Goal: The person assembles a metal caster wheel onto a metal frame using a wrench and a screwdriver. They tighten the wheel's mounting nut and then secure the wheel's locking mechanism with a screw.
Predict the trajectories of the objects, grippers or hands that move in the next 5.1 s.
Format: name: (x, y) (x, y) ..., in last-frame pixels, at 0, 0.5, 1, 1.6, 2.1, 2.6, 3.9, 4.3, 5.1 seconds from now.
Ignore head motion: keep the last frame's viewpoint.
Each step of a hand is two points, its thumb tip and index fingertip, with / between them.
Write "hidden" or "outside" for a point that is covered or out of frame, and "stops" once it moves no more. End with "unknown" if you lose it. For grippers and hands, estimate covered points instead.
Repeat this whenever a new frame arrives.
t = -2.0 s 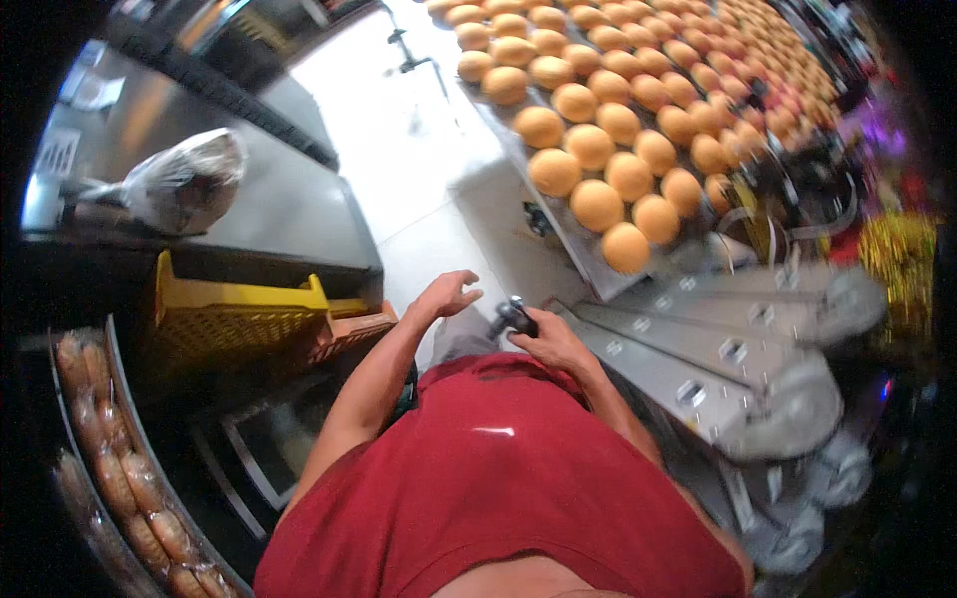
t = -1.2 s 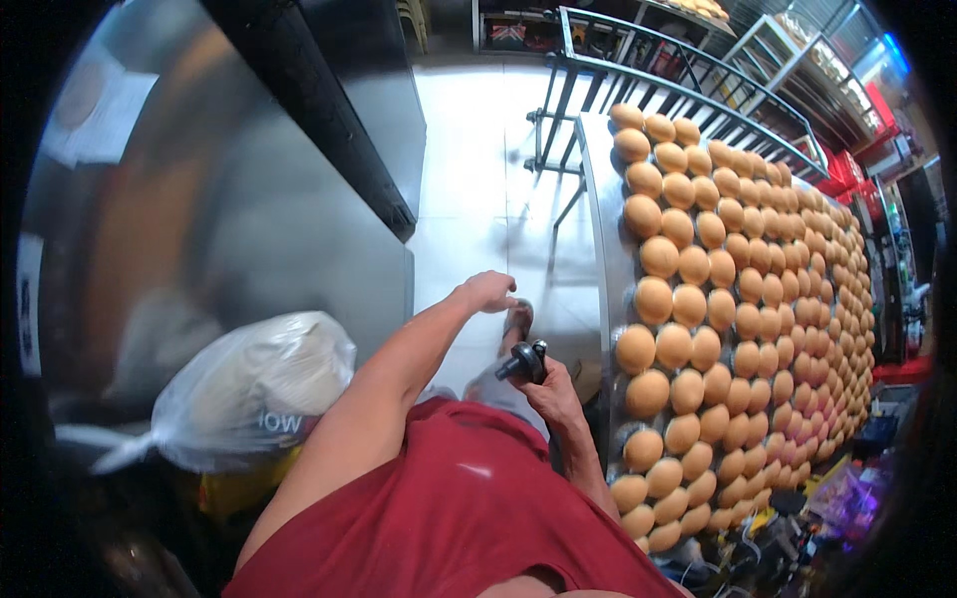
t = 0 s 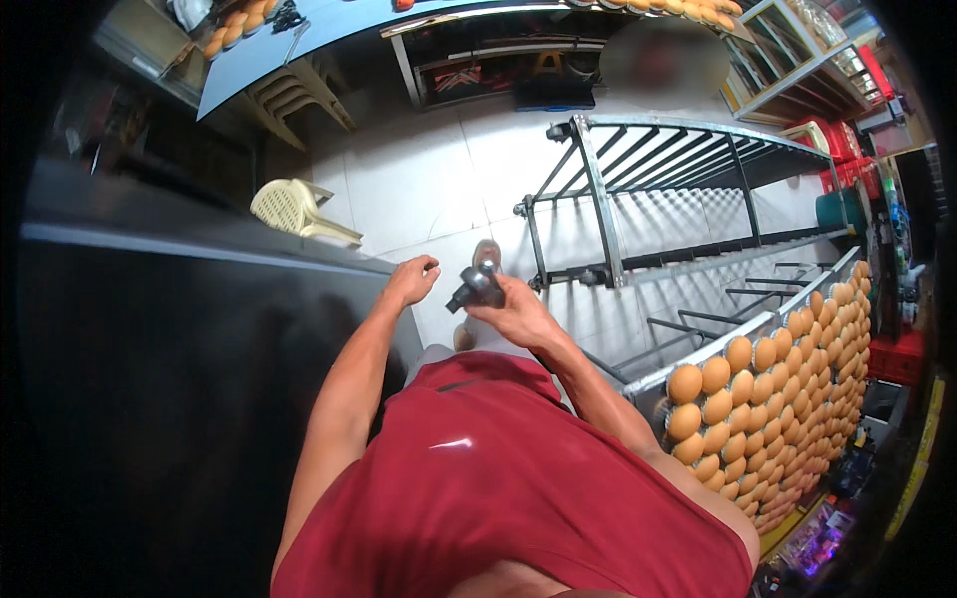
black ratchet wrench with socket: (481, 289) (473, 110) (450, 67) (389, 13) (404, 5) (466, 15) (445, 2) (397, 4) (418, 11)
left hand: (438, 270)/(435, 263) (437, 90)/(451, 98) (447, 37)/(458, 43) (311, 24)/(312, 24) outside/(403, 7) outside/(489, 5) outside outside/(397, 2) (361, 2)/(369, 3)
right hand: (469, 308)/(471, 298) (472, 80)/(466, 89) (462, 34)/(448, 51) outside/(397, 5) outside/(397, 7) (477, 10)/(457, 18) outside/(438, 2) outside/(380, 7) outside/(414, 0)

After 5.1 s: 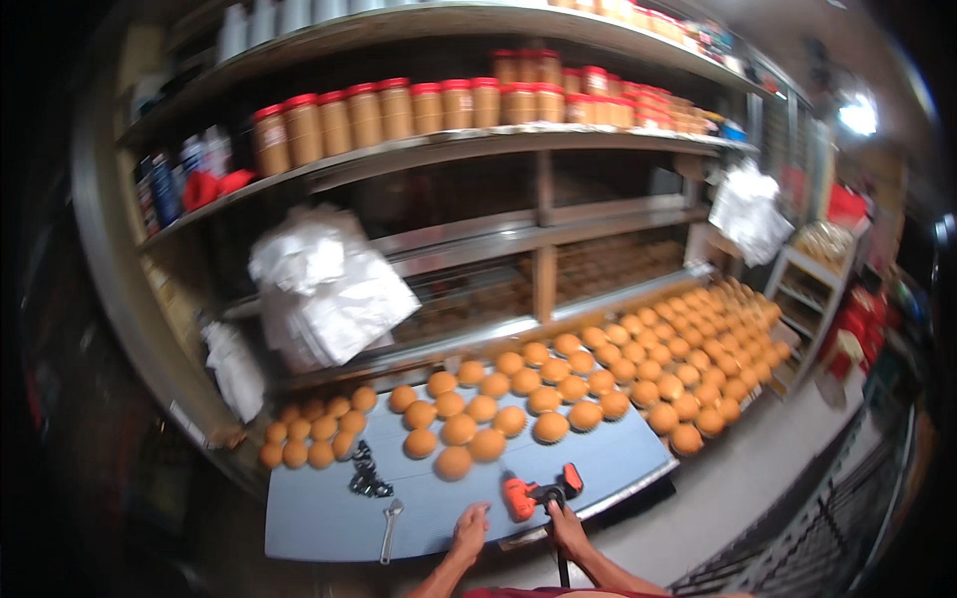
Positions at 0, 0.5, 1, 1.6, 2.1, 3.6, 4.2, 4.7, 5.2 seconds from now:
black ratchet wrench with socket: (558, 535) (549, 531) (587, 592) outside outside outside outside stops
left hand: (482, 508)/(488, 504) (492, 528)/(496, 531) (560, 560)/(561, 569) outside/(686, 597) outside outside outside outside outside
right hand: (552, 502)/(547, 514) (524, 521)/(530, 519) (572, 593)/(582, 591) outside outside outside outside stops

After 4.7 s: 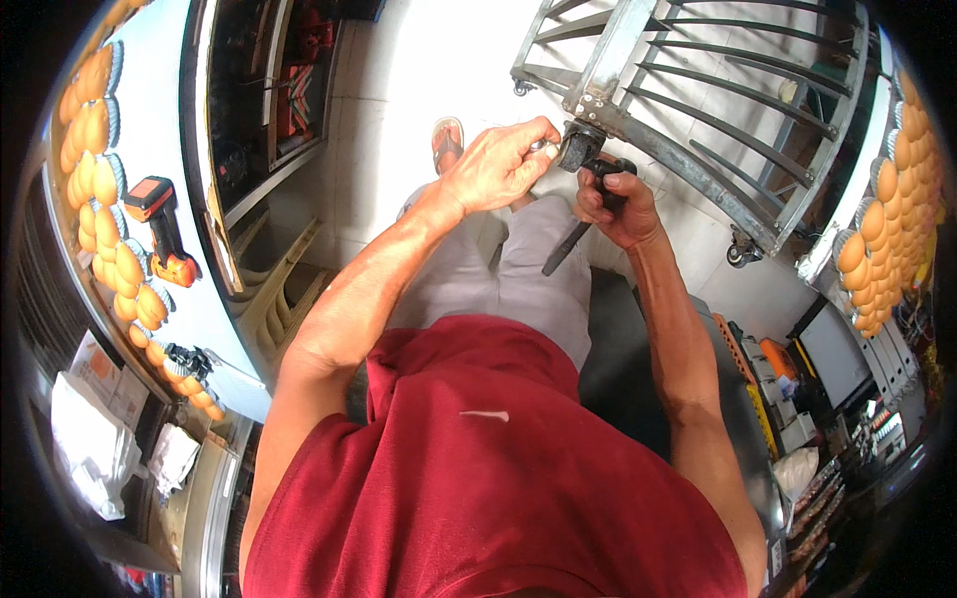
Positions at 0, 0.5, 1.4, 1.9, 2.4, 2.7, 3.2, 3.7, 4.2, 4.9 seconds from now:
black ratchet wrench with socket: (591, 214) (592, 213) (597, 214) (599, 218) (601, 219) (602, 216) (599, 218) (599, 219) (610, 210) (609, 226)
small silver wrench: (535, 147) (507, 141) (542, 157) (544, 164) (509, 237) (451, 316) (462, 240) (538, 118) (544, 145) (544, 160)
left hand: (552, 154)/(546, 144) (509, 153)/(519, 133) (541, 172)/(538, 152) (544, 177)/(540, 161) (515, 216)/(508, 188) (445, 302)/(443, 291) (434, 272)/(439, 259) (535, 119)/(535, 111) (539, 162)/(544, 127) (550, 173)/(551, 137)

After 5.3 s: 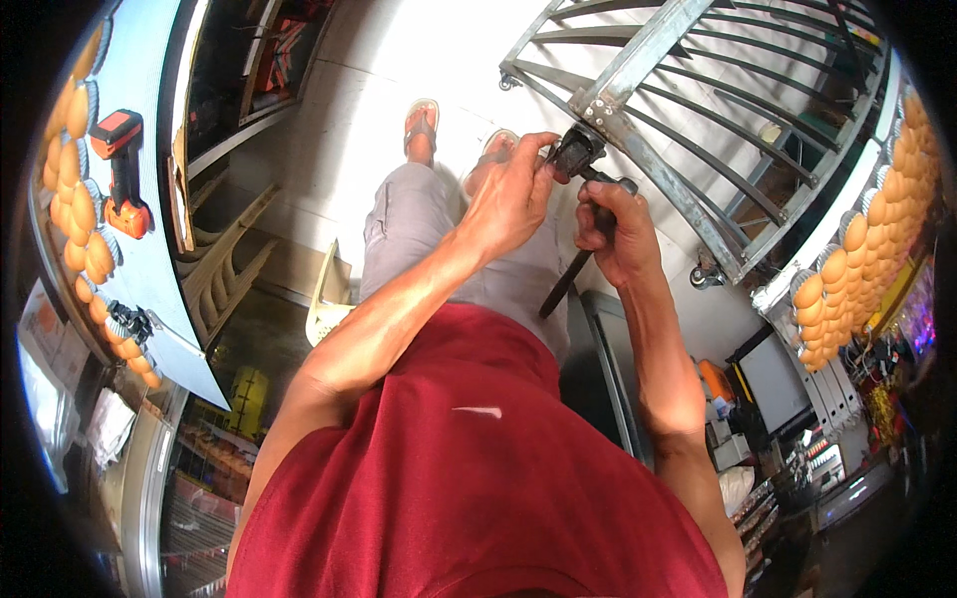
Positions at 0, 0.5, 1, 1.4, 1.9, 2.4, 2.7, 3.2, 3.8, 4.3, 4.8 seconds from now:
black ratchet wrench with socket: (589, 245) (614, 206) (615, 205) (612, 203) (599, 217) (570, 248) (569, 240) (574, 240) (612, 197) (565, 225) (559, 236)
left hand: (544, 170)/(553, 140) (558, 180)/(568, 148) (551, 163)/(568, 143) (545, 158)/(564, 141) (541, 158)/(560, 143) (539, 157)/(555, 140) (539, 153)/(552, 136) (543, 159)/(559, 137) (551, 158)/(561, 134) (543, 146)/(559, 118) (546, 148)/(551, 132)
right hand: (597, 183)/(585, 195) (580, 201)/(592, 209) (586, 199)/(594, 190) (580, 203)/(592, 187) (586, 208)/(587, 194) (587, 208)/(581, 197) (586, 209)/(582, 193) (580, 213)/(587, 199) (586, 187)/(603, 168) (590, 195)/(579, 184) (584, 206)/(580, 199)

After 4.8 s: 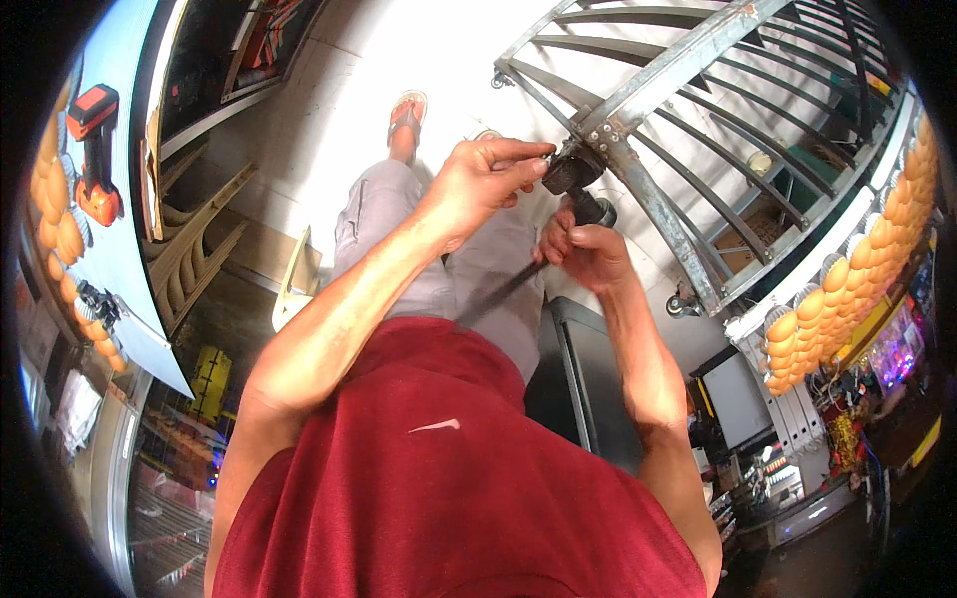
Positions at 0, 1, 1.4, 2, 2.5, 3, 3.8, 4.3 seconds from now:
black ratchet wrench with socket: (544, 260) (591, 200) (580, 196) (586, 197) (582, 195) (545, 257) (593, 212) (555, 267)
small silver wrench: (538, 158) (541, 157) (536, 150) (513, 159) (513, 158) (523, 168) (515, 171) (515, 178)
right hand: (575, 232)/(570, 223) (555, 210)/(562, 182) (549, 201)/(564, 183) (553, 197)/(561, 179) (545, 201)/(554, 176) (586, 232)/(574, 212) (554, 220)/(568, 200) (589, 244)/(579, 221)

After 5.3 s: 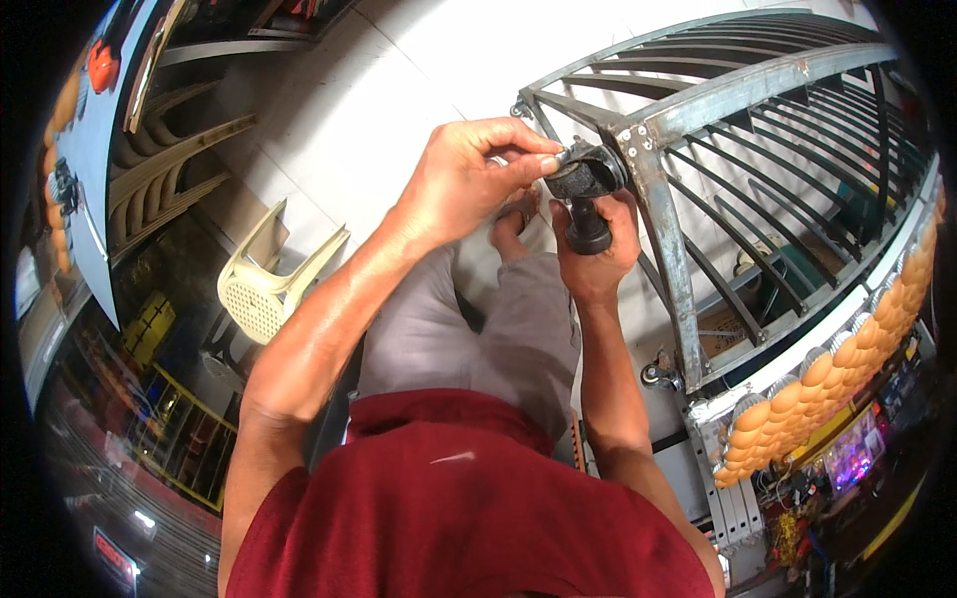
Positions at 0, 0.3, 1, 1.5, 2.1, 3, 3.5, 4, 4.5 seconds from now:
black ratchet wrench with socket: (588, 232) (534, 271) (583, 240) (588, 227) (543, 269) (535, 291) (598, 241) (592, 228) (511, 316)
small silver wrench: (511, 160) (535, 172) (544, 165) (544, 166) (544, 168) (550, 164) stops
left hand: (546, 169)/(551, 156) (554, 213)/(559, 161) (552, 210)/(554, 163) (555, 203)/(560, 153) stops
right hand: (551, 210)/(581, 198) (559, 265)/(571, 236) (566, 254)/(575, 224) (563, 210)/(579, 204) (575, 248)/(565, 233) (580, 246)/(567, 225) (554, 241)/(574, 210) (547, 229)/(575, 213) (614, 237)/(576, 235)

